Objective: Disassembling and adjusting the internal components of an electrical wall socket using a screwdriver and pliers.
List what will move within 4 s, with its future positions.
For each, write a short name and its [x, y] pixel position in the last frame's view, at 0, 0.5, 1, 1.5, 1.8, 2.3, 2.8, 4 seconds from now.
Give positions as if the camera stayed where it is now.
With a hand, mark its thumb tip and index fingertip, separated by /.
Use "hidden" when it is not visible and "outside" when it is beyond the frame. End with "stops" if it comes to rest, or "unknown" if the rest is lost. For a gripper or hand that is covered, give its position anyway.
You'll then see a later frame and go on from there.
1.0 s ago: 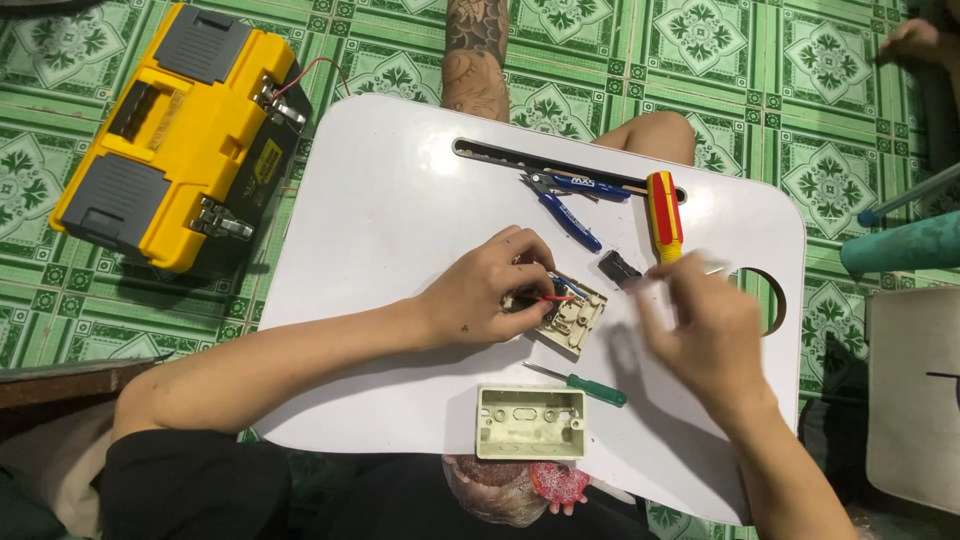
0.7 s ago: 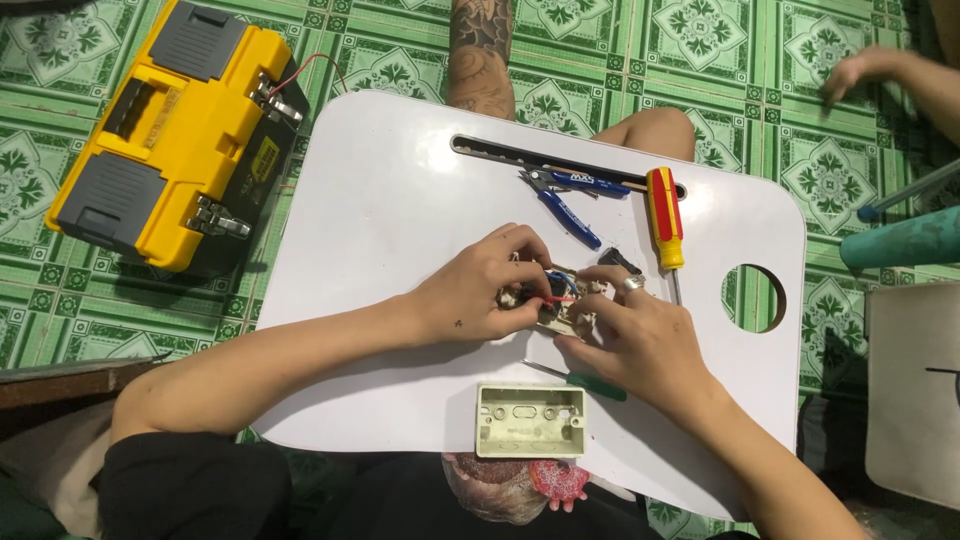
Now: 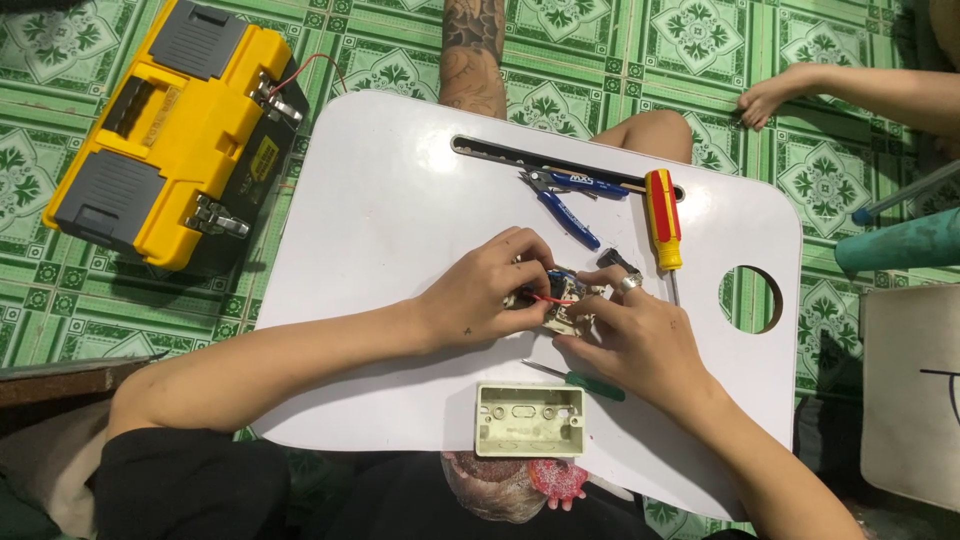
cream wall socket with red and blue wires: [561, 303] [563, 301] [549, 311] [561, 338] [566, 333] stops
small green screwdriver: [583, 382] [583, 382] [583, 366] [636, 331] [632, 339] stops
left hand: [551, 301]/[533, 298] [554, 304]/[534, 297] [535, 319]/[529, 316] [542, 336]/[540, 339] [547, 335]/[547, 338] stops
right hand: [565, 339]/[577, 318] [568, 338]/[583, 319] [565, 368]/[570, 365] [607, 329]/[614, 324] stops

